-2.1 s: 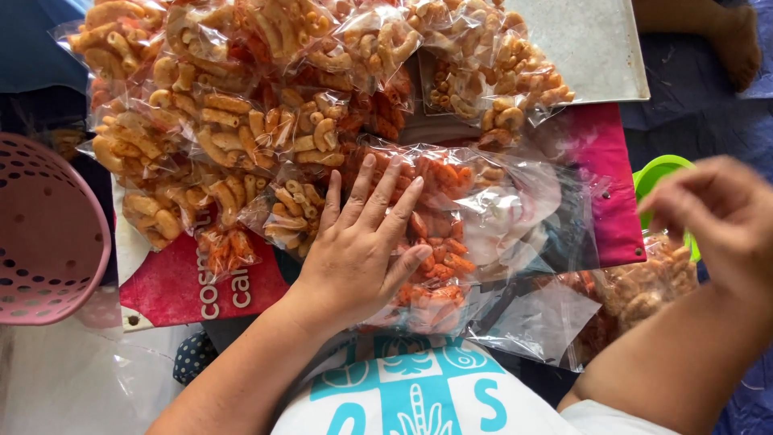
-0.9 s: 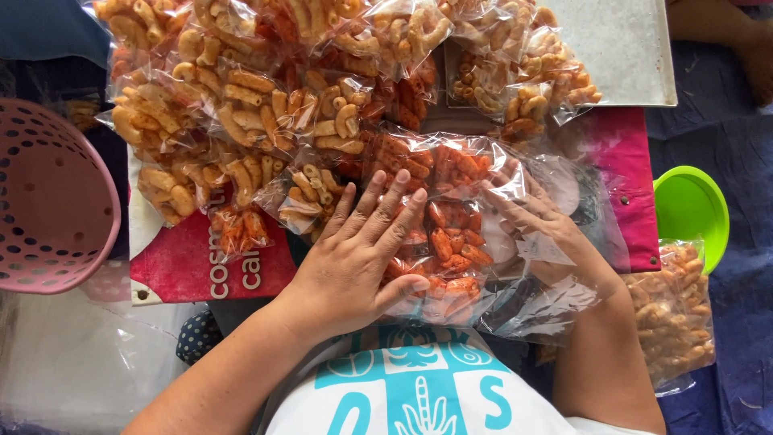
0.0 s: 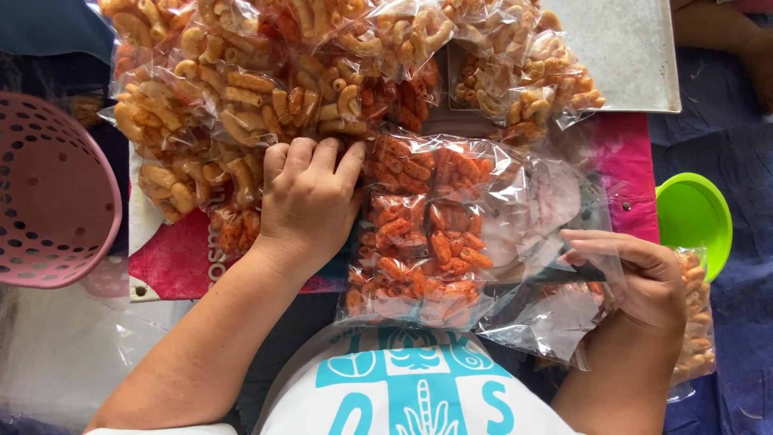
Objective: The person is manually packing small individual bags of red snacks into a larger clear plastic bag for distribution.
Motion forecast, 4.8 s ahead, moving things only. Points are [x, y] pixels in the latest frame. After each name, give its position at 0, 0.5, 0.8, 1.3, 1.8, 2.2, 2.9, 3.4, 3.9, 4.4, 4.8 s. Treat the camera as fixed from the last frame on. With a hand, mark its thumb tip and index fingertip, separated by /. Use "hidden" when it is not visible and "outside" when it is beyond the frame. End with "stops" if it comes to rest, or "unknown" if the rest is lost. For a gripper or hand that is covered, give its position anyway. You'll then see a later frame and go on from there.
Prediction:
large clear plastic bag: [477, 237] [478, 237] [479, 236] [513, 238] [513, 238] [513, 238] [492, 242] [489, 234] stops
small red snack packet: hidden [359, 154] [349, 155] [461, 262] [529, 289] [534, 289] [554, 256] [475, 212] [467, 207] [467, 213] [466, 214]
left hand: [351, 182]/[360, 142] [356, 164]/[364, 137] [351, 164]/[348, 133] [424, 265]/[438, 215] [523, 322]/[518, 250] [516, 316]/[528, 241] [448, 282]/[443, 189] [452, 286]/[441, 186] [451, 285]/[434, 184] [454, 283]/[457, 200] [456, 286]/[457, 199]
right hand: [599, 272]/[580, 248] [604, 274]/[589, 253] [626, 282]/[611, 264] [715, 362]/[713, 285] [535, 322]/[536, 249] [539, 319]/[539, 269] [571, 270]/[559, 218] [495, 230]/[502, 191] [491, 238]/[483, 194] [486, 248]/[475, 195] [499, 236]/[486, 184]

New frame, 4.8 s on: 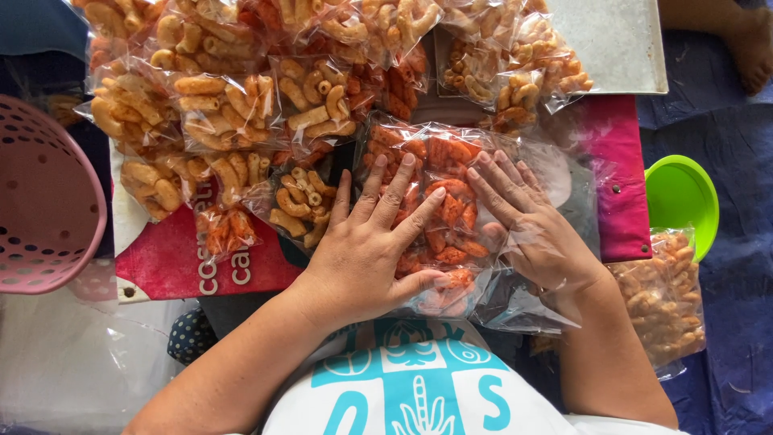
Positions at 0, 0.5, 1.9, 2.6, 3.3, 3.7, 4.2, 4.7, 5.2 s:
large clear plastic bag: [471, 225] [468, 224] [453, 233] [456, 232] [455, 231] [455, 231] [455, 231] [469, 233] [468, 232]
small red snack packet: hidden hidden [312, 147] [321, 155] [320, 172] [572, 284] [718, 241] [567, 253] [474, 240]
left hand: [445, 277]/[443, 190] [296, 182]/[289, 164] [307, 169]/[300, 150] [298, 170]/[305, 143] [283, 200]/[264, 174] [517, 316]/[536, 299] [350, 188]/[354, 145] [432, 293]/[421, 194] [433, 297]/[415, 188]
right hand: [486, 225]/[471, 173] [551, 228]/[545, 181] [602, 205]/[595, 182] [602, 207]/[595, 185] [749, 232]/[734, 203] [610, 372]/[617, 220] [714, 255]/[740, 220] [583, 271]/[558, 240] [514, 248]/[493, 217]

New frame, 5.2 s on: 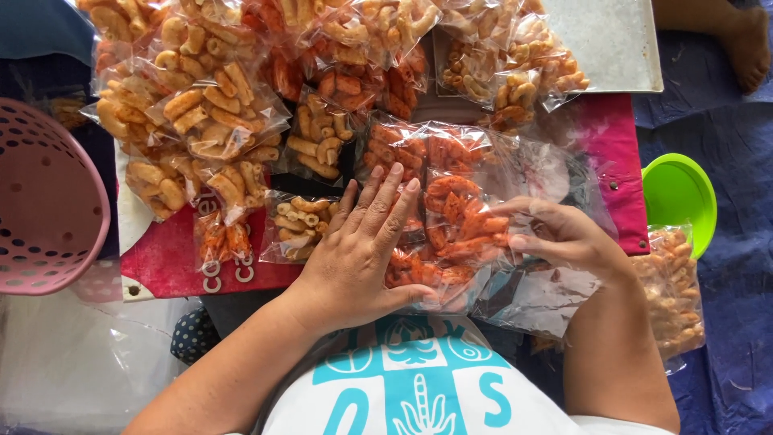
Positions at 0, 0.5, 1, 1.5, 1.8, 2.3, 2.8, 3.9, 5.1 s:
large clear plastic bag: [469, 226] [469, 223] [476, 219] [476, 221] [477, 223] [479, 229] [480, 230] [499, 189] [510, 180]
small red snack packet: [475, 237] [458, 243] hidden hidden hidden hidden hidden hidden hidden
left hand: [435, 293]/[416, 185] [451, 310]/[447, 200] [481, 314]/[492, 217] [504, 320]/[507, 216] [511, 327]/[518, 231] [477, 144]/[485, 136] [510, 158]/[478, 143] [462, 91]/[451, 93] [468, 78]/[467, 76]
right hand: [514, 244]/[492, 214] [479, 240]/[469, 209] [540, 247]/[525, 216] [607, 266]/[597, 277] [585, 277]/[601, 273] [605, 268]/[612, 264] [578, 327]/[571, 325] [589, 200]/[596, 164] [623, 178]/[638, 144]

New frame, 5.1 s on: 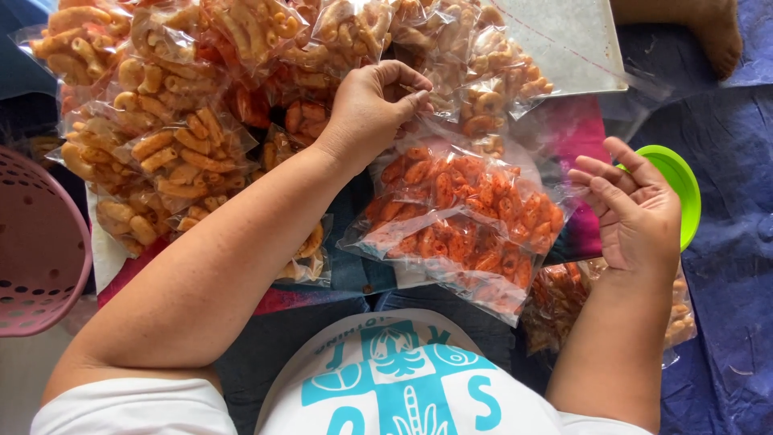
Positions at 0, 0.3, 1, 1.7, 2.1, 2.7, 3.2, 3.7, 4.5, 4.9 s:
large clear plastic bag: [471, 196] [470, 196] [465, 201] [456, 227] [457, 232] [460, 239] [463, 236] [463, 237] [458, 225] [460, 219]
left hand: [430, 94]/[429, 92] [430, 100]/[429, 95] [418, 106]/[426, 110] [389, 138]/[420, 153] [381, 174]/[397, 188] [368, 281]/[406, 217] [356, 231]/[400, 217] [364, 258]/[394, 217] [424, 115]/[428, 106] [415, 142]/[457, 106]
right hand: [593, 180]/[606, 145] [580, 185]/[593, 158] [584, 198]/[584, 188] [575, 244]/[575, 234] [556, 253]/[558, 245] [522, 301]/[521, 276] [515, 297]/[509, 279] [524, 294]/[515, 277] [653, 180]/[681, 161] [652, 143]/[680, 123]

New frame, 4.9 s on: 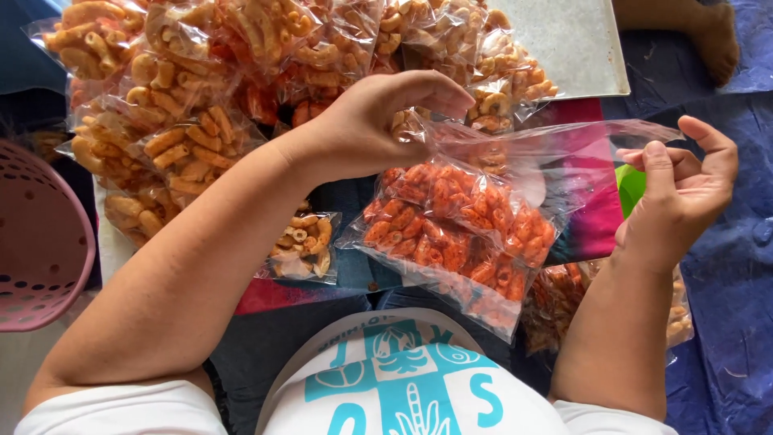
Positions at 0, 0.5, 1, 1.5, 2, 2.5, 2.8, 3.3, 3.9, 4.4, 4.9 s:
large clear plastic bag: [465, 217] [464, 214] [463, 220] [455, 225] [457, 227] [454, 225] [451, 219] [431, 202] stops
thin adhesive backing strip: hidden hidden hidden hidden hidden hidden [464, 98] [609, 61] [705, 132] [619, 138] hidden
left hand: [424, 140]/[466, 105] [464, 110]/[466, 96] [466, 100]/[467, 95] [464, 117]/[472, 112] [464, 121]/[466, 124] [447, 116]/[456, 121] [421, 111]/[430, 108] [344, 64]/[351, 61] [340, 57]/[347, 57] [345, 72]/[353, 70] [362, 86]/[356, 74]
right hand: [654, 145]/[682, 125] [651, 133]/[685, 112] [531, 149]/[525, 142] [474, 107]/[475, 101] [486, 112]/[488, 117] [474, 111]/[471, 116] [491, 80]/[483, 88] [734, 52]/[716, 44] [759, 129]/[747, 113] [642, 138]/[637, 134] [585, 107]/[603, 64]

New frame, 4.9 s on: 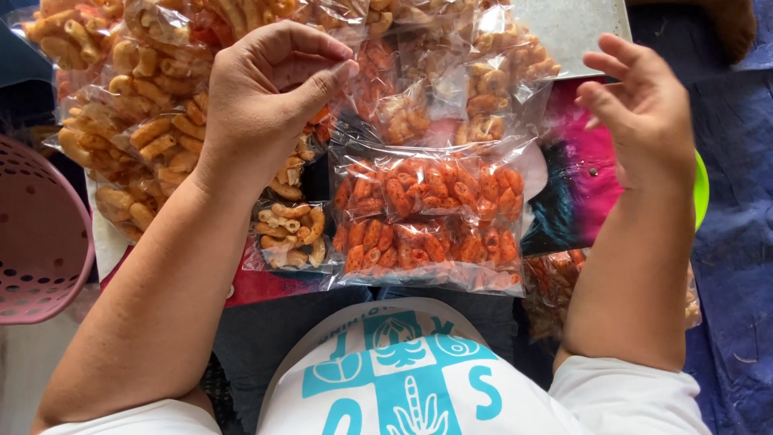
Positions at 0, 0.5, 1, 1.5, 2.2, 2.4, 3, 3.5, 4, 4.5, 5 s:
large clear plastic bag: [431, 191] [430, 204] [437, 220] [434, 223] [429, 229] [430, 229] [430, 225] [421, 220] [458, 236] [457, 189] [451, 190]
left hand: [350, 70]/[344, 57] [346, 119]/[344, 98] [335, 237]/[344, 228] [331, 237]/[339, 232] [326, 251]/[343, 230] [333, 250]/[339, 226] [366, 137]/[345, 137] [336, 126]/[319, 133] [313, 113]/[321, 89] [408, 216]/[396, 161] [453, 237]/[445, 163]
right hand: [590, 87]/[609, 41] [568, 127]/[569, 117] [542, 221]/[546, 208] [529, 257]/[523, 246] [529, 297]/[516, 253] [525, 319]/[530, 271] [457, 308]/[457, 260] [480, 280]/[460, 258] [546, 268]/[564, 233] [542, 166]/[550, 140] [458, 222]/[469, 162]

